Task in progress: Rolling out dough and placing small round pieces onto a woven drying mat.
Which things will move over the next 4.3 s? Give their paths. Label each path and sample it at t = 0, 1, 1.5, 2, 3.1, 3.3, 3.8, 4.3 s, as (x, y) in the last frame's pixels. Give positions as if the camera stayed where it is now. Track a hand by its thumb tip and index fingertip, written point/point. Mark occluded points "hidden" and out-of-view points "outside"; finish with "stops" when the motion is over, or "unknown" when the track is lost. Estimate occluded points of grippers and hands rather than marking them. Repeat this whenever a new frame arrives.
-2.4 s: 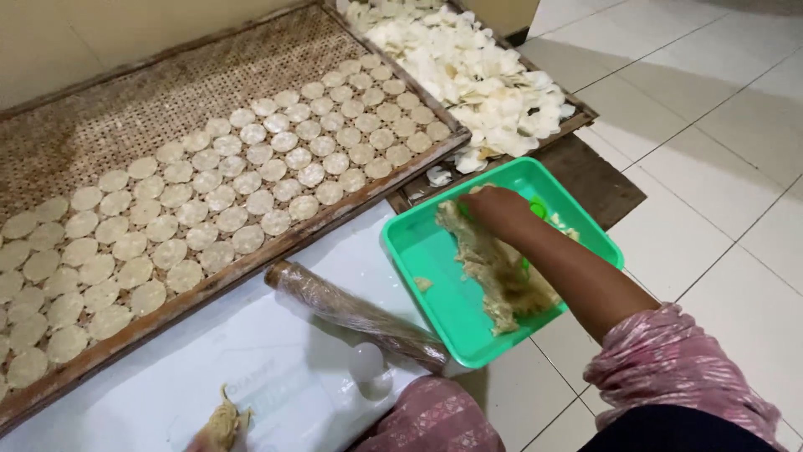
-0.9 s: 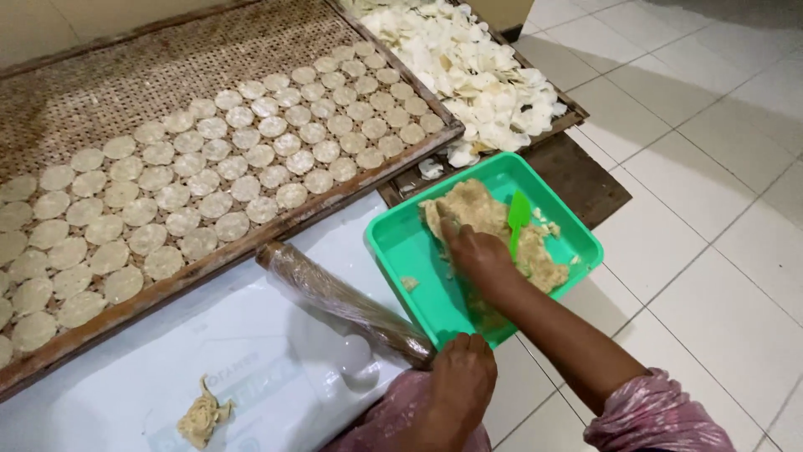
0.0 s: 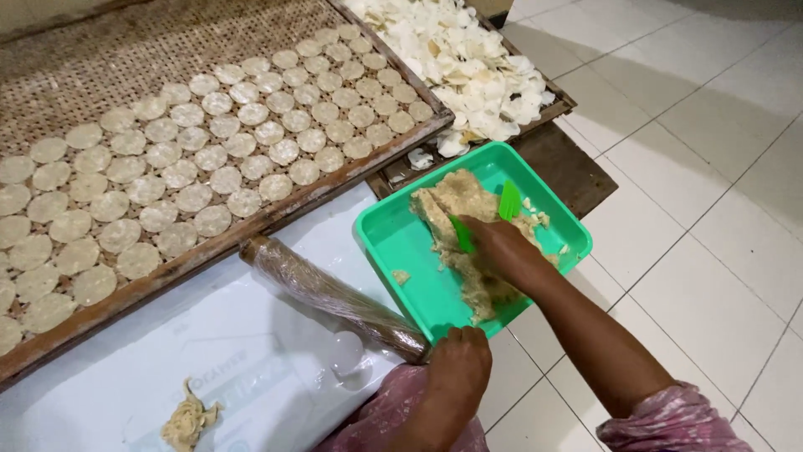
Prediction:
plastic-wrapped wooden rolling pin: (334, 299) (334, 299) (334, 299) (334, 299) (334, 299) (334, 299) (357, 303) (148, 431)
oblong piece of dough: (433, 216) (427, 237) (427, 237) (440, 242) (207, 446) (218, 448) stops
green plastic spatula: (465, 236) (479, 233) (491, 202) (532, 227) stops
left hand: (472, 351)/(472, 347) (475, 351)/(474, 345) (399, 354)/(413, 331) (123, 432)/(156, 392) outside/(84, 449) outside/(131, 445) outside/(149, 428) outside/(180, 403)
right hand: (482, 255)/(463, 220) (494, 244)/(485, 213) (497, 207)/(494, 179) (444, 242)/(461, 234) (227, 429)/(220, 374) (293, 348)/(278, 303) (365, 337)/(354, 272) outside/(167, 401)

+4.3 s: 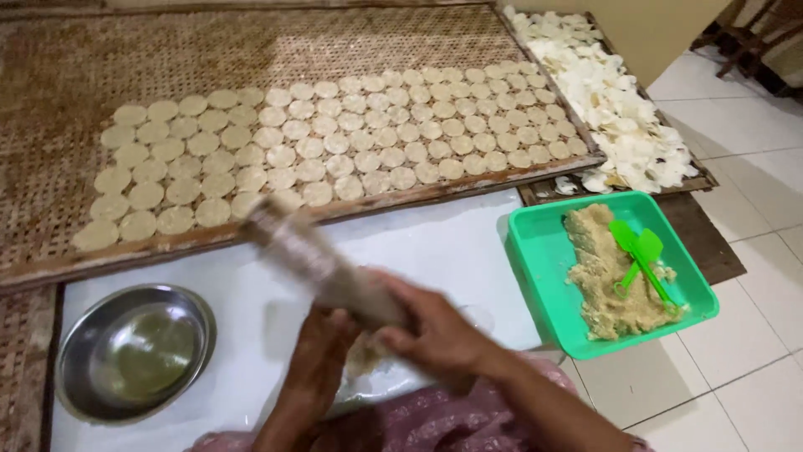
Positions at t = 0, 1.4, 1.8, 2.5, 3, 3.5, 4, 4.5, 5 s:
plastic-wrapped wooden rolling pin: (351, 289) (247, 321) (291, 328) (344, 339) (341, 303) (339, 296) (354, 318) (365, 351) (350, 308)
oblong piece of dough: (364, 354) (364, 354) (364, 354) (361, 339) (362, 321) (360, 320) (364, 328) (361, 326) (362, 333)
left hand: (349, 316)/(358, 285) (261, 327)/(278, 295) (323, 352)/(316, 320) (364, 337)/(328, 298) (333, 275)/(313, 244) (315, 259)/(297, 220) (342, 303)/(318, 285) (354, 361)/(331, 330) (331, 291)/(310, 256)
right hand: (376, 336)/(367, 273) (355, 433)/(341, 407) (404, 359)/(404, 306) (394, 339)/(379, 291) (366, 266)/(364, 254) (366, 246)/(363, 232) (389, 282)/(387, 254) (405, 335)/(412, 288) (386, 271)/(376, 240)

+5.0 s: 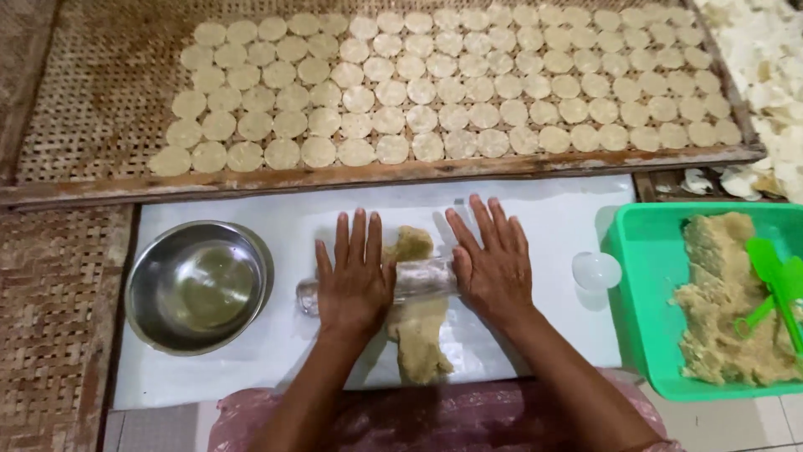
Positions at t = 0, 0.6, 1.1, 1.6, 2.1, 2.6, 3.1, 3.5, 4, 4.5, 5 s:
plastic-wrapped wooden rolling pin: (409, 281) (406, 259) (415, 294) (523, 174) (516, 172) (431, 327) (419, 316) (416, 284) (411, 242) (415, 263) (433, 311)
oblong piece of dough: (418, 311) (416, 301) (417, 318) (404, 303) (417, 329) (424, 358) (419, 334) (417, 318) (413, 289) (417, 304) (431, 332)
left hand: (391, 259)/(375, 217) (387, 223)/(368, 182) (366, 301)/(362, 265) (395, 235)/(404, 209) (411, 302)/(414, 291) (384, 317)/(385, 281) (389, 305)/(373, 267) (378, 256)/(365, 218) (355, 200)/(350, 153) (380, 239)/(359, 200) (402, 308)/(385, 271)
right hand: (455, 249)/(450, 212) (435, 217)/(438, 177) (467, 316)/(463, 268) (516, 253)/(542, 213) (520, 259)/(544, 217) (481, 345)/(470, 293) (453, 324)/(454, 274) (454, 263)/(451, 249) (447, 202)/(457, 207) (447, 237)/(443, 210) (469, 309)/(466, 256)

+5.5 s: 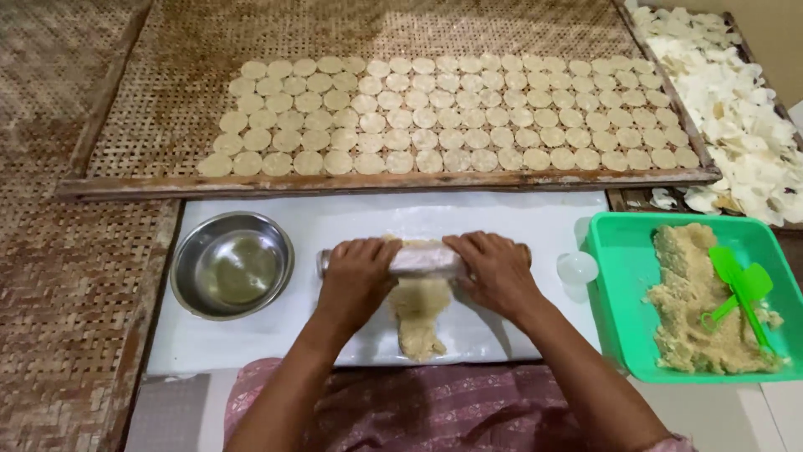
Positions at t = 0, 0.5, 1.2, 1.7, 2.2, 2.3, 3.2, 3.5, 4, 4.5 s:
plastic-wrapped wooden rolling pin: (424, 260) (417, 227) (411, 198) (420, 249) (455, 220) (493, 182) (499, 175) (499, 170) (496, 175) (485, 179)
oblong piece of dough: (419, 299) (411, 272) (406, 248) (414, 275) (415, 275) (415, 275) (418, 282) (415, 275) (405, 274) (410, 257)
left hand: (396, 281)/(396, 250) (408, 212)/(389, 172) (391, 160)/(378, 121) (401, 248)/(376, 216) (352, 209)/(357, 181) (372, 207)/(385, 188) (391, 259)/(395, 257) (388, 300)/(392, 277) (394, 332)/(395, 319) (386, 249)/(383, 238)
right hand: (463, 283)/(446, 243) (429, 216)/(427, 188) (417, 165)/(416, 140) (428, 246)/(431, 205) (486, 267)/(488, 224) (498, 242)/(519, 201) (507, 230)/(526, 193) (513, 231)/(527, 191) (512, 233)/(525, 193) (497, 237)/(512, 197)

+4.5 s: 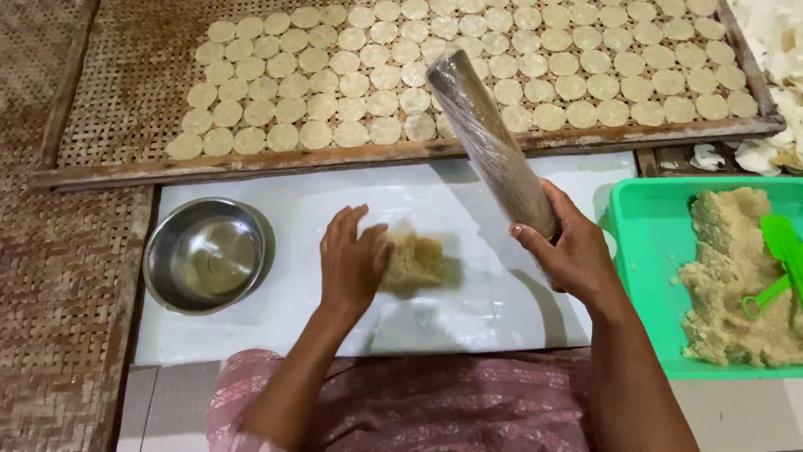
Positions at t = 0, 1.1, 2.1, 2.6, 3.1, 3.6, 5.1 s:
plastic-wrapped wooden rolling pin: (499, 163) (405, 222) (424, 250) (428, 279) (424, 303) (417, 287) (423, 290)
oblong piece of dough: (409, 261) (398, 238) (407, 244) (404, 260) (405, 270) (403, 245) (408, 266)
left hand: (389, 246)/(385, 233) (380, 158)/(375, 139) (388, 238)/(372, 205) (403, 276)/(382, 243) (395, 280)/(377, 246) (385, 265)/(373, 233) (391, 270)/(369, 242)
right hand: (513, 234)/(534, 183) (444, 198)/(438, 184) (454, 231)/(453, 194) (452, 294)/(459, 245) (458, 325)/(461, 278) (456, 276)/(450, 241) (449, 279)/(450, 238)

